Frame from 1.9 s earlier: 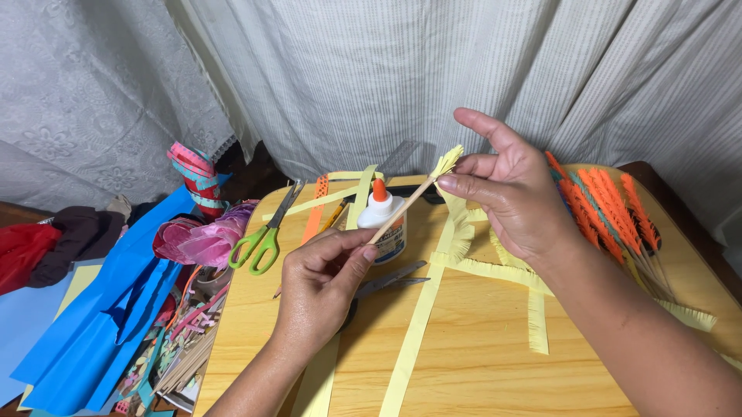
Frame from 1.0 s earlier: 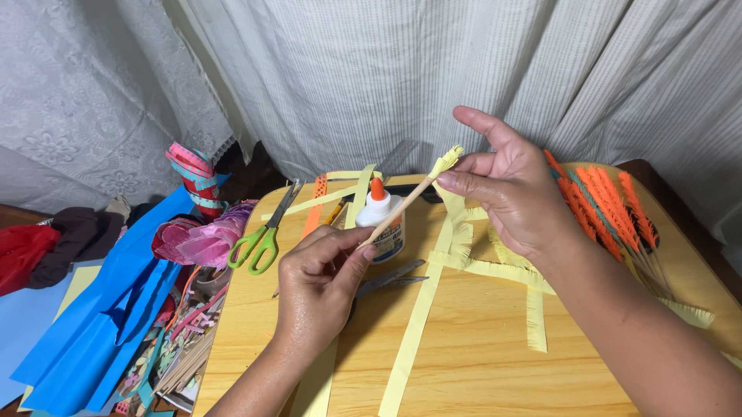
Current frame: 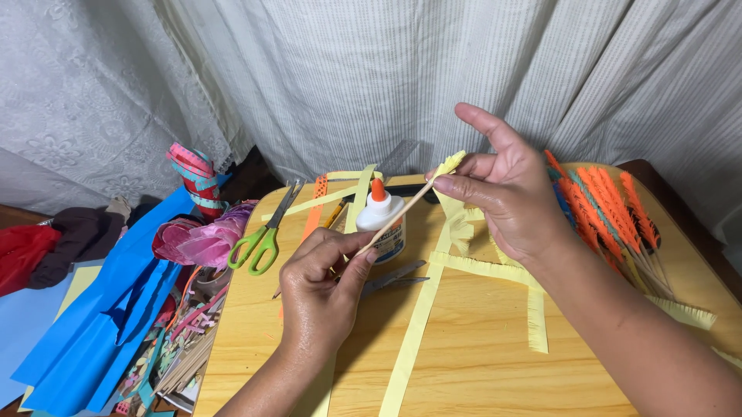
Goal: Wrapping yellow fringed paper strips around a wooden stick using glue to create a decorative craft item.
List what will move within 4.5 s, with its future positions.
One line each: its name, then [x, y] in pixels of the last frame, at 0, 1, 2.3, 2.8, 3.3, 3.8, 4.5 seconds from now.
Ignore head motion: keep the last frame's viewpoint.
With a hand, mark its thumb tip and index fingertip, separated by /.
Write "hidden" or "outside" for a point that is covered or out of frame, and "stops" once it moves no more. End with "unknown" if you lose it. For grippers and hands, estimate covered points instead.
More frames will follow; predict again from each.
wooden stick with yellow paper tip: [412, 203] [413, 200] [430, 202] [435, 207] stops
yellow fringed paper strip: [458, 218] [460, 222] [474, 226] [462, 233] [450, 233] [433, 235] [427, 231]
left hand: [373, 251]/[373, 235] [374, 251]/[377, 245] [386, 264]/[389, 250] [396, 272]/[399, 258] [402, 276]/[404, 257] stops
right hand: [437, 183]/[458, 109] [442, 192]/[449, 116] [467, 188]/[484, 85] [461, 189]/[500, 73] [450, 188]/[498, 84] [442, 192]/[489, 87] [444, 189]/[483, 94]

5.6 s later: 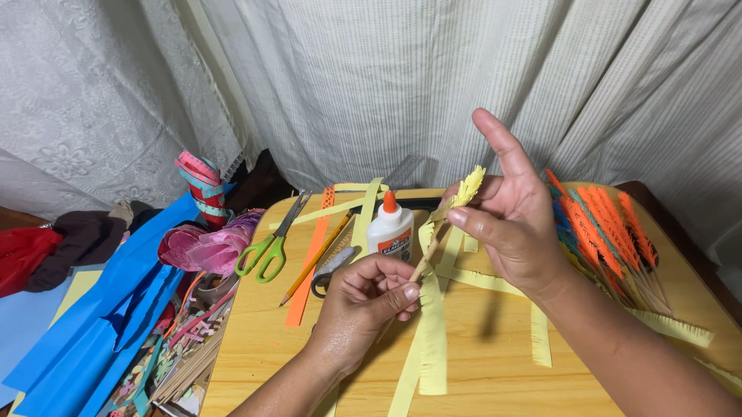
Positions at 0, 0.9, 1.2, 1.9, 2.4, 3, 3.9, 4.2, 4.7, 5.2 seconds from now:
yellow fringed paper strip: [429, 257] [416, 274] [397, 260] [389, 240] [385, 222] [398, 218] [409, 212] [420, 199] [417, 203] [415, 204]
left hand: [419, 291]/[416, 278] [416, 293]/[411, 279] [418, 290]/[407, 286] [428, 297]/[383, 301] [430, 299]/[417, 286] [417, 283]/[433, 285] [419, 284]/[427, 281] [415, 280]/[432, 284] [417, 282]/[429, 281] [418, 285]/[424, 278]

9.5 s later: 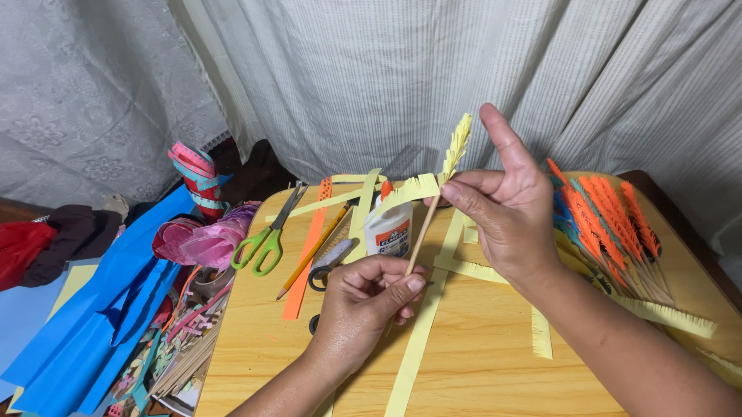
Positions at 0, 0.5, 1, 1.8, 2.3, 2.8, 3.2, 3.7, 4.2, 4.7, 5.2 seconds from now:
yellow fringed paper strip: [403, 192] [403, 191] [404, 188] [398, 195] [404, 196] [395, 202] [397, 197] [398, 195] [391, 201] [399, 186] [398, 188]
left hand: [421, 281]/[423, 272] [422, 283]/[423, 276] [423, 283]/[425, 276] [424, 284]/[414, 281] [415, 274]/[429, 271] [414, 271]/[424, 268] [415, 274]/[419, 267] [418, 276]/[415, 268] [418, 276]/[414, 275] [415, 276]/[426, 262] [411, 270]/[427, 272]

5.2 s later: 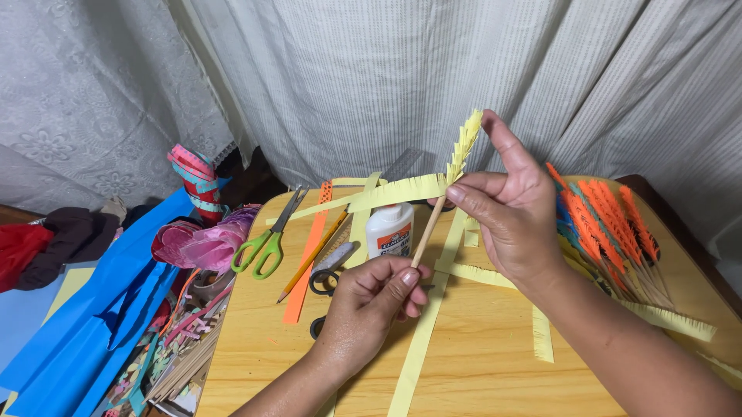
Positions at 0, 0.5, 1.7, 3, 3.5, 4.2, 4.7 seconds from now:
left hand: [413, 273]/[429, 275] [415, 275]/[424, 271] [419, 276]/[419, 278] [422, 282]/[442, 282] [421, 278]/[436, 278] [423, 283]/[429, 278] [424, 284]/[423, 280]
right hand: [453, 192]/[488, 119] [449, 195]/[488, 117] [447, 197]/[483, 119] [455, 196]/[501, 108] [454, 196]/[503, 107] [450, 199]/[496, 113] [450, 197]/[492, 115]

